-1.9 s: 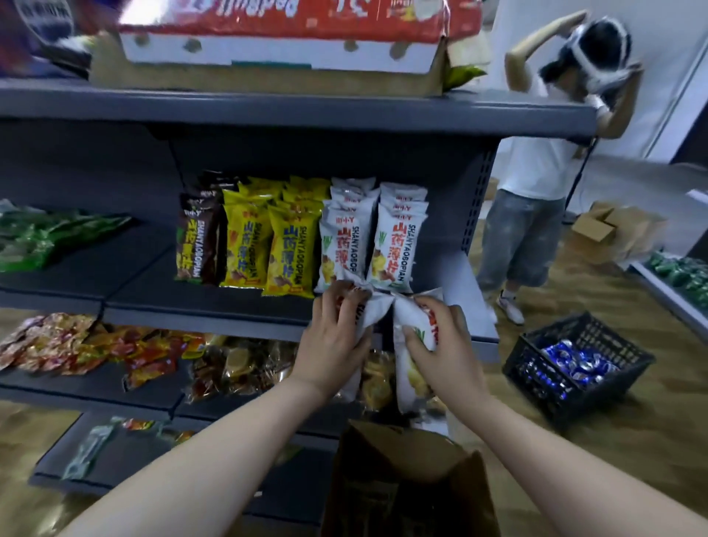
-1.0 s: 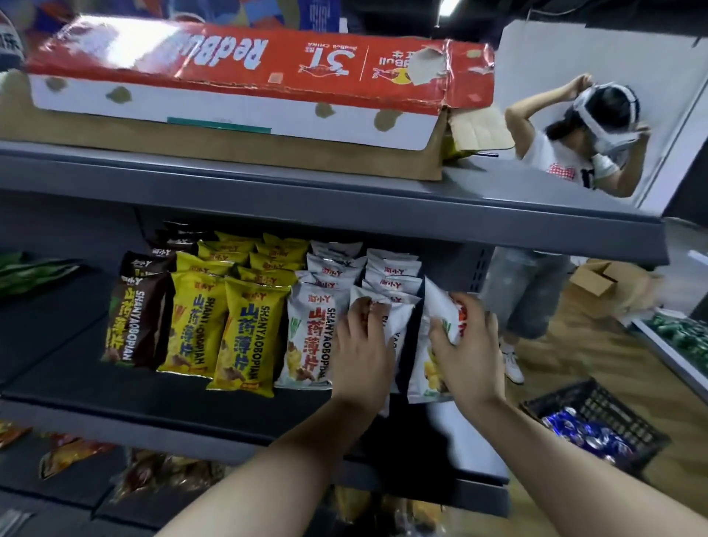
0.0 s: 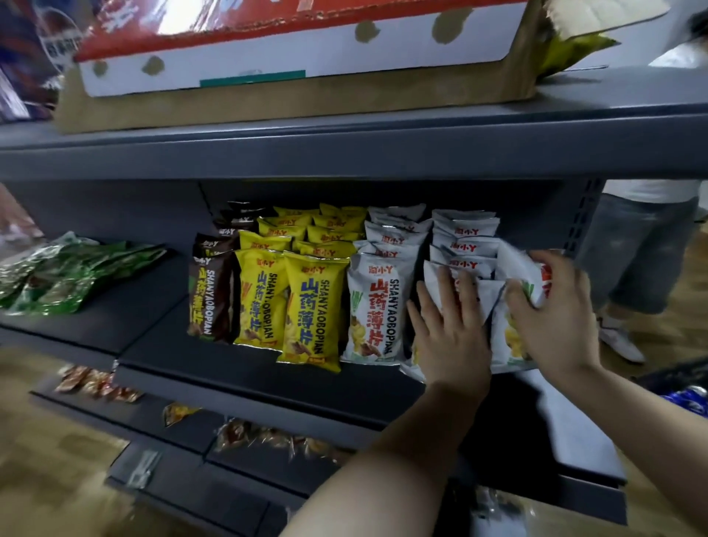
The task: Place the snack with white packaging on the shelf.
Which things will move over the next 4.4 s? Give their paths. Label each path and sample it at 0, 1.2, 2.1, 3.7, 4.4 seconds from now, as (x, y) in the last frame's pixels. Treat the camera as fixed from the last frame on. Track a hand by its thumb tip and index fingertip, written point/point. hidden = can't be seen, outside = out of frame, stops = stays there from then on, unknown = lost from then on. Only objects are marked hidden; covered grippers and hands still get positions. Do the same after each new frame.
white yam chip bag: (517, 310) (528, 317) (555, 301) (523, 267) (523, 267)
left hand: (474, 308)/(440, 269) (475, 350)/(436, 302) (541, 342)/(518, 291) (539, 365)/(543, 361) outside
right hand: (512, 279)/(533, 254) (520, 291)/(538, 263) (536, 288)/(534, 283) (537, 296)/(546, 308) (567, 459)/(545, 450)

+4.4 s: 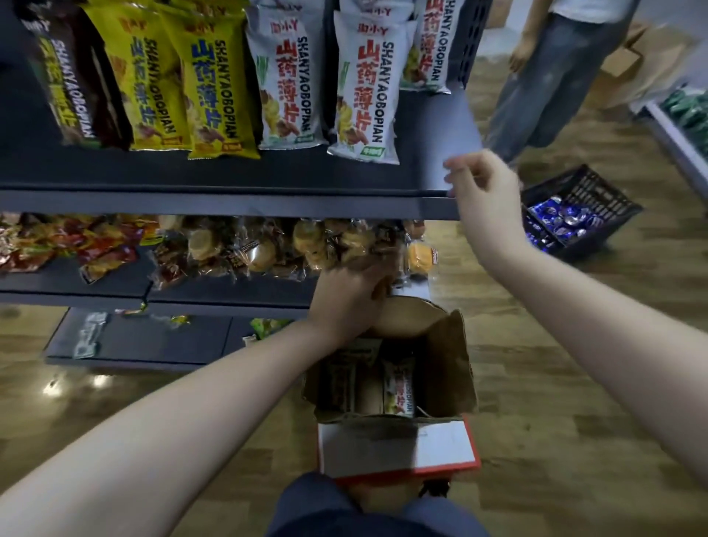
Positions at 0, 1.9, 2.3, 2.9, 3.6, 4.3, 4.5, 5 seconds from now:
white yam chip bag: (341, 385) hidden hidden (354, 394) (363, 381) (362, 350) (360, 348) (358, 308)
white yam chip bag: (398, 385) hidden hidden (396, 383) (398, 371) (412, 354) (415, 352) (430, 319)

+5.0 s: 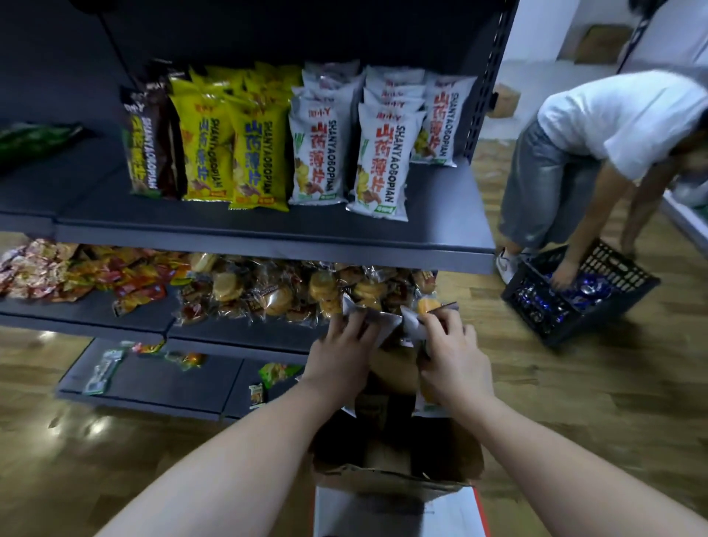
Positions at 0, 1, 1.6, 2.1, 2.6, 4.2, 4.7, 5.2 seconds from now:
white yam chip bag: (363, 345) (361, 202) (468, 113) (467, 109) (451, 109) (452, 86) stops
white yam chip bag: (429, 360) (449, 217) (497, 147) (505, 133) (488, 127) (441, 129) stops
left hand: (362, 355)/(379, 313) (363, 238)/(367, 179) (456, 145)/(465, 91) (460, 146)/(462, 110) (450, 145)/(445, 92) (417, 183)/(411, 144) (441, 156)/(422, 130) (436, 157)/(418, 130)
right hand: (423, 357)/(421, 319) (436, 185)/(445, 149) (496, 119)/(509, 85) (507, 119)/(517, 92) (482, 117)/(492, 92) (416, 129)/(453, 90) (428, 133)/(466, 116) (424, 131)/(452, 137)

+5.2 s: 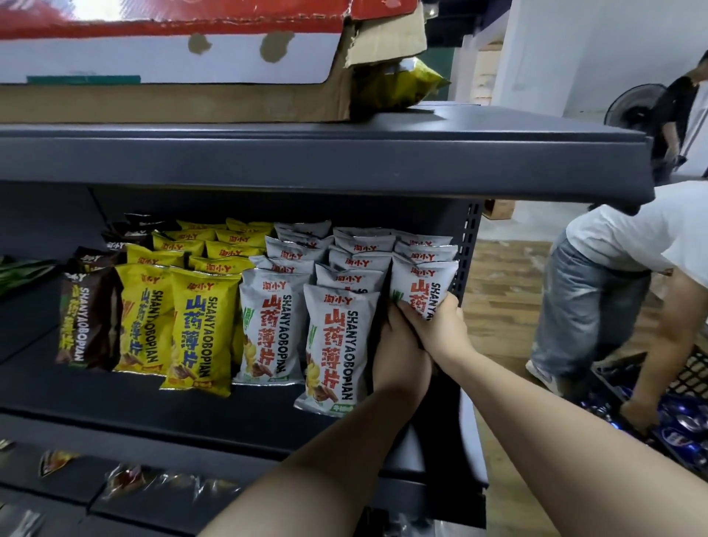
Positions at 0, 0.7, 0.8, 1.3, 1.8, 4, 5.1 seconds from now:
white yam chip bag: (421, 297) (413, 318) stops
left hand: (411, 328)/(390, 293) (369, 415)/(385, 379) (343, 440)/(361, 404) outside outside outside outside
right hand: (396, 299)/(432, 297) (416, 364)/(440, 333) (408, 379)/(433, 342) (336, 529)/(358, 469) outside outside outside

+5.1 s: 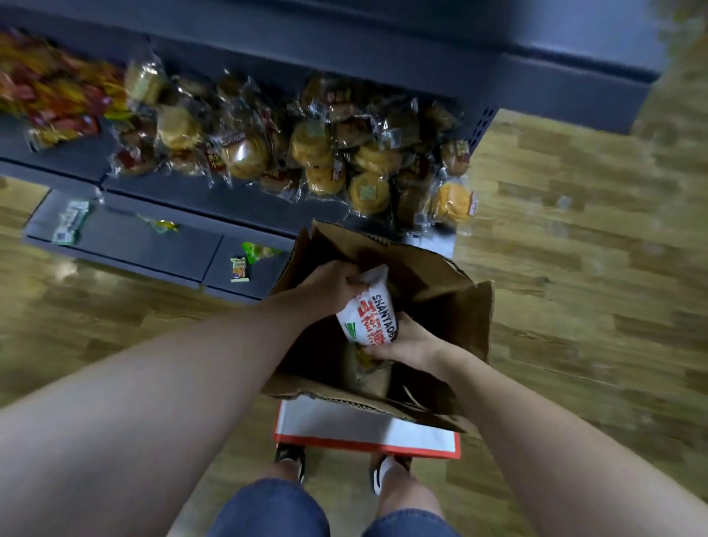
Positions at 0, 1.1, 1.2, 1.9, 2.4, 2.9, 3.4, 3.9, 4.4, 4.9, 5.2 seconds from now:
white yam chip bag: (368, 318) outside outside outside outside outside outside outside stops
left hand: (366, 285)/(359, 293) outside unknown
right hand: (359, 358)/(373, 334) outside outside outside outside outside outside outside outside outside outside

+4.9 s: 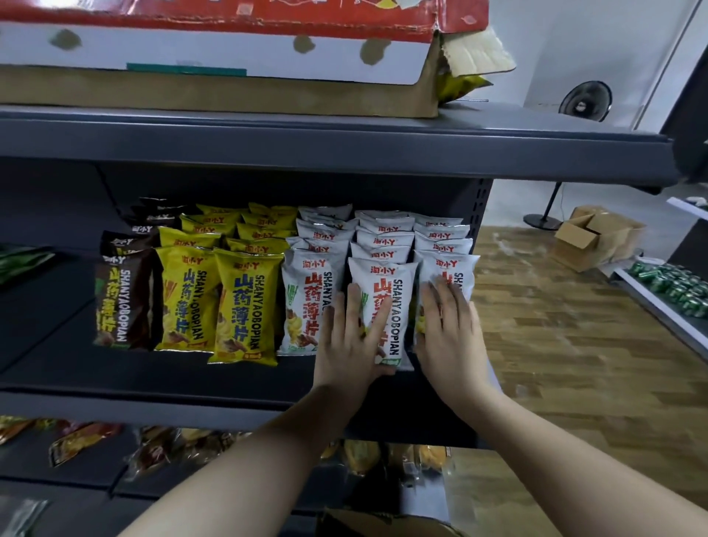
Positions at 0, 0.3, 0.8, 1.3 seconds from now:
left hand: (394, 382)/(377, 292) (354, 366)/(336, 299) (340, 337)/(331, 273) (318, 341)/(304, 288)
right hand: (419, 335)/(431, 287) (361, 360)/(368, 306) (369, 358)/(369, 299) (369, 358)/(367, 302)

